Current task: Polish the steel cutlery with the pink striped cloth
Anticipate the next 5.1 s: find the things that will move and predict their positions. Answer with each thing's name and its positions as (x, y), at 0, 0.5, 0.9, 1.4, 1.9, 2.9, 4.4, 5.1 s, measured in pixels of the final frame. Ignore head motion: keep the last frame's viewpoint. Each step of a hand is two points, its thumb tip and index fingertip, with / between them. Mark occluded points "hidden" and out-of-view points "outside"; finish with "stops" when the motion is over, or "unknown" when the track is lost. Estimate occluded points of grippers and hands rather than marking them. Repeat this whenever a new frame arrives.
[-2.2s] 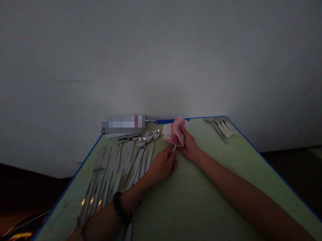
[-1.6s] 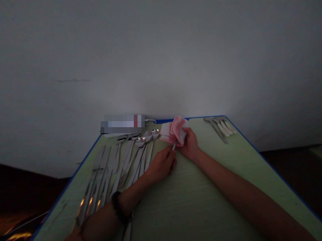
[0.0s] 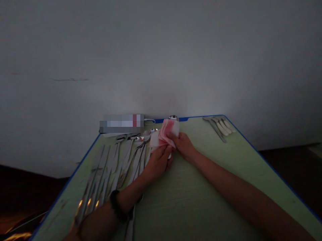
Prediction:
pink and white striped cloth: (167, 133) (178, 128) (181, 128) (179, 128) (181, 128) (176, 129) stops
long steel spoon: (172, 137) (176, 143) (177, 144) (177, 144) (178, 146) (174, 146) (171, 146) (171, 147)
left hand: (173, 147)/(175, 153) (177, 152)/(177, 160) (177, 154)/(178, 161) (177, 153)/(178, 161) (177, 155)/(177, 163) (174, 152)/(178, 156) (171, 149)/(172, 159) (171, 149)/(172, 161)
right hand: (169, 134)/(169, 141) (180, 127)/(181, 126) (179, 125)/(180, 122) (183, 124)/(178, 128) (184, 123)/(181, 124) (178, 126)/(178, 126) (177, 128)/(175, 128) (176, 128)/(175, 128)

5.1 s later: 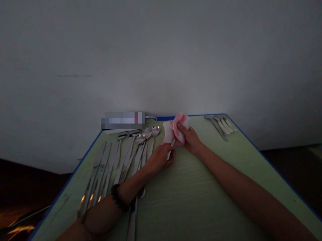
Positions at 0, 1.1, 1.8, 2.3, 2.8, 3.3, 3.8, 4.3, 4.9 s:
pink and white striped cloth: (176, 128) (190, 132) (186, 145) (182, 143) (184, 126) (187, 110) (178, 153) (187, 112) (176, 120)
long steel spoon: (173, 144) (172, 133) (160, 137) (154, 140) (181, 126) (172, 124) (152, 143) (160, 120) (165, 131)
left hand: (172, 147)/(173, 158) (164, 141)/(161, 148) (145, 139)/(144, 150) (144, 140)/(142, 152) (170, 135)/(174, 145) (164, 133)/(168, 142) (137, 145)/(134, 153) (143, 127)/(144, 138) (167, 134)/(167, 144)
right hand: (178, 125)/(177, 126) (189, 126)/(184, 126) (184, 142)/(182, 142) (178, 141)/(177, 141) unknown

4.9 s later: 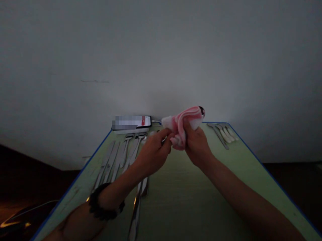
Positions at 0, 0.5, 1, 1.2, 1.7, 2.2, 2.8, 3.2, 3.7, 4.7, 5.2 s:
pink and white striped cloth: (182, 125) (184, 123) (179, 130) (190, 124) (198, 114) (192, 120) (187, 125) (193, 146) (178, 152) (183, 122) (185, 122)
long steel spoon: (172, 135) (176, 137) (177, 135) (181, 132) (180, 130) (179, 133) (174, 132) (171, 140) (171, 136) (173, 131) (177, 134)
left hand: (174, 137)/(173, 146) (176, 148)/(170, 157) (174, 142)/(169, 155) (175, 140)/(170, 154) (167, 139)/(169, 145) (172, 142)/(170, 151) (166, 139)/(163, 148) (161, 143)/(158, 149) (164, 148)/(163, 152) (169, 136)/(168, 145) (174, 148)/(173, 156)
right hand: (189, 118)/(179, 128) (189, 118)/(184, 130) (186, 120)/(179, 129) (199, 115)/(190, 116) (199, 113)/(199, 110) (203, 109)/(192, 113) (190, 119)/(186, 120) (190, 145)/(187, 145) (179, 149)/(180, 153) (188, 116)/(183, 118) (192, 114)/(184, 119)

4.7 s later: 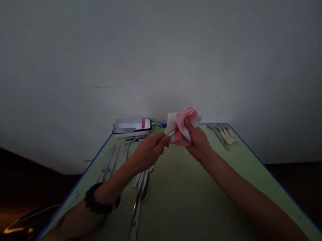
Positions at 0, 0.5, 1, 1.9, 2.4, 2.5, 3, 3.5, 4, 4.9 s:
pink and white striped cloth: (182, 125) (184, 125) (191, 124) (187, 141) (193, 120) (188, 120) (187, 137) (184, 124) (189, 143) (187, 122)
long steel spoon: (172, 134) (176, 137) (172, 127) (167, 136) (178, 133) (177, 132) (169, 136) (172, 135) (167, 141) (171, 132)
left hand: (169, 139)/(168, 148) (173, 151)/(173, 159) (161, 136)/(159, 146) (163, 139)/(149, 149) (172, 138)/(162, 150) (173, 138)/(165, 151) (162, 139)/(152, 148) (170, 139)/(163, 152) (160, 142)/(153, 153) (166, 136)/(160, 149)
right hand: (187, 119)/(182, 121) (190, 118)/(183, 122) (192, 121)/(189, 116) (184, 135)/(182, 135) (198, 113)/(193, 129) (195, 116)/(189, 130) (183, 133)/(182, 130) (188, 117)/(184, 123) (183, 139)/(184, 137) (189, 118)/(186, 115)

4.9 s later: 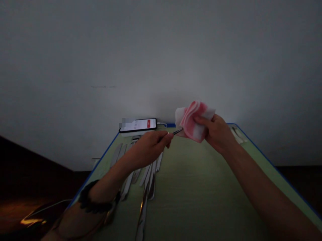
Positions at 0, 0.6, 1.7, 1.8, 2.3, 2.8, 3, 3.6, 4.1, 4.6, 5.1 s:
pink and white striped cloth: (194, 120) (186, 125) (191, 125) (189, 126) (190, 124) (191, 126) (197, 119) (206, 126) (205, 128) (194, 123) (185, 138)
long steel spoon: (178, 131) (176, 137) (177, 134) (177, 136) (181, 140) (191, 144) (192, 140) (184, 130) (176, 141) (170, 135) (165, 130)
left hand: (172, 135)/(166, 148) (177, 140)/(172, 152) (173, 137)/(168, 149) (177, 139)/(174, 151) (183, 151)/(186, 159) (191, 152)/(190, 167) (190, 152)/(182, 170) (169, 132)/(167, 145) (165, 135)/(160, 144) (154, 128)/(150, 138) (157, 125)/(155, 132)
right hand: (197, 116)/(193, 113) (192, 119)/(187, 120) (195, 117)/(190, 121) (193, 119)/(187, 124) (197, 117)/(190, 126) (202, 117)/(195, 126) (208, 111)/(202, 117) (205, 125)/(199, 113) (205, 123)/(202, 115) (203, 111)/(196, 116) (188, 123)/(180, 122)

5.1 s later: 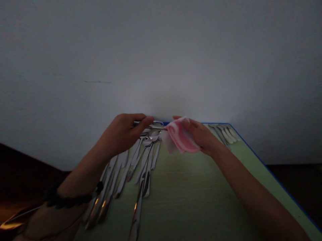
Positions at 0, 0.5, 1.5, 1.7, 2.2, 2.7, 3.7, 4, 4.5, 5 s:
pink and white striped cloth: (180, 136) (187, 129) (182, 127) (179, 128) (196, 119) (198, 118) (189, 122) (200, 121) (193, 121) (185, 130)
long steel spoon: (160, 128) (169, 124) (184, 134) (185, 130) (184, 133) (180, 125) (180, 132) (180, 127) (183, 138) (178, 128)
left hand: (152, 122)/(150, 130) (156, 120)/(156, 127) (179, 148)/(177, 160) (179, 144)/(181, 155) (178, 142)/(177, 153) (168, 131)/(167, 143) (176, 137)/(180, 145) (171, 134)/(173, 144) (180, 148)/(178, 160) (174, 135)/(174, 143)
right hand: (183, 122)/(176, 120) (187, 119)/(185, 122) (196, 118)/(186, 130) (193, 120)/(184, 133) (200, 110)/(199, 111) (206, 106)/(200, 107) (201, 112)/(195, 114) (198, 116)/(197, 110) (201, 110)/(193, 116) (188, 120)/(185, 130)

